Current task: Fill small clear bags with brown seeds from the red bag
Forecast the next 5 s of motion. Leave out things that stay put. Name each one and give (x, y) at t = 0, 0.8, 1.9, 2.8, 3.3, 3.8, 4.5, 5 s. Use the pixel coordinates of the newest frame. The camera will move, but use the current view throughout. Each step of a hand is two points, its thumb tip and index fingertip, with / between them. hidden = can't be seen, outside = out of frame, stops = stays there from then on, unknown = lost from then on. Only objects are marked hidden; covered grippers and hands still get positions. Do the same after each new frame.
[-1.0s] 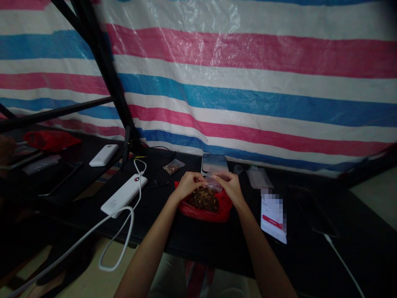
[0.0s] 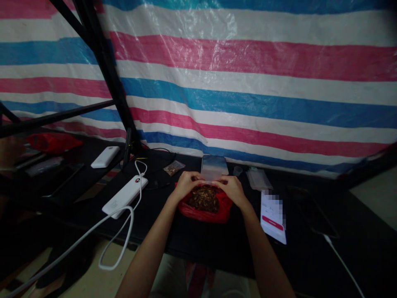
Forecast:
small clear zip bag: (211, 175) (208, 185) (207, 191) (213, 180) (233, 179) (257, 179) stops
small clear zip bag: (174, 167) (174, 167) (174, 167) (174, 167) (175, 166) (175, 172) (176, 179) (177, 162)
left hand: (205, 182)/(204, 180) (199, 181)/(204, 181) (204, 182)/(207, 182) (206, 178)/(208, 175) (175, 166)/(177, 162) unknown
right hand: (214, 182)/(213, 182) (216, 183)/(211, 182) (215, 182)/(211, 182) (220, 174)/(219, 172) unknown

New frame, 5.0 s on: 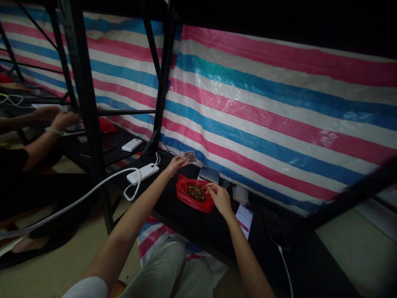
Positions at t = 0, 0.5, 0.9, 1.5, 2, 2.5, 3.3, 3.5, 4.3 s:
small clear zip bag: (189, 156) (203, 169) (203, 174) (203, 174) (205, 176) (205, 175) (205, 175) (205, 174) (203, 172)
left hand: (190, 159)/(188, 160) (201, 175)/(203, 172) (203, 179)/(203, 179) (204, 181)/(203, 182) (204, 179)/(203, 182) (204, 179)/(204, 181) (203, 180)/(201, 182) (203, 181)/(202, 183) (201, 168)/(201, 169)
right hand: (210, 186)/(207, 185) (205, 176)/(204, 173) (203, 179)/(203, 177) (205, 180)/(203, 179) (207, 179)/(204, 179) (205, 180)/(203, 179) (205, 179)/(206, 179) (208, 179)/(209, 177) (203, 181)/(205, 177)

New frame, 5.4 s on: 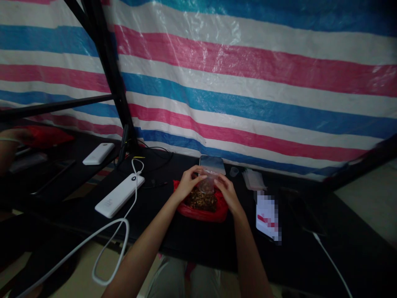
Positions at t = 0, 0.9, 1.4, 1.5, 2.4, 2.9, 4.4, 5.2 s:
small clear zip bag: (208, 183) (206, 182) (205, 182) (204, 181) (210, 177) (210, 176) (209, 174) (209, 173)
left hand: (206, 176)/(206, 171) (204, 174)/(203, 171) (201, 171)/(202, 170) (200, 171)/(202, 170) (206, 178)/(204, 175) (205, 175)/(203, 175) (203, 176)/(202, 179) (207, 180)/(206, 180)

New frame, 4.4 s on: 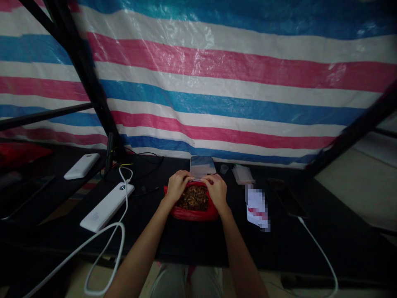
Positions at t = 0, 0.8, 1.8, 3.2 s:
small clear zip bag: (198, 174) (198, 173) (199, 173) (247, 175)
left hand: (193, 177)/(192, 180) (197, 181)/(196, 180) (192, 178)/(194, 184) (168, 167)/(170, 167)
right hand: (203, 179)/(202, 181) (202, 179)/(201, 181) (202, 178)/(203, 181) (254, 177)/(257, 175)

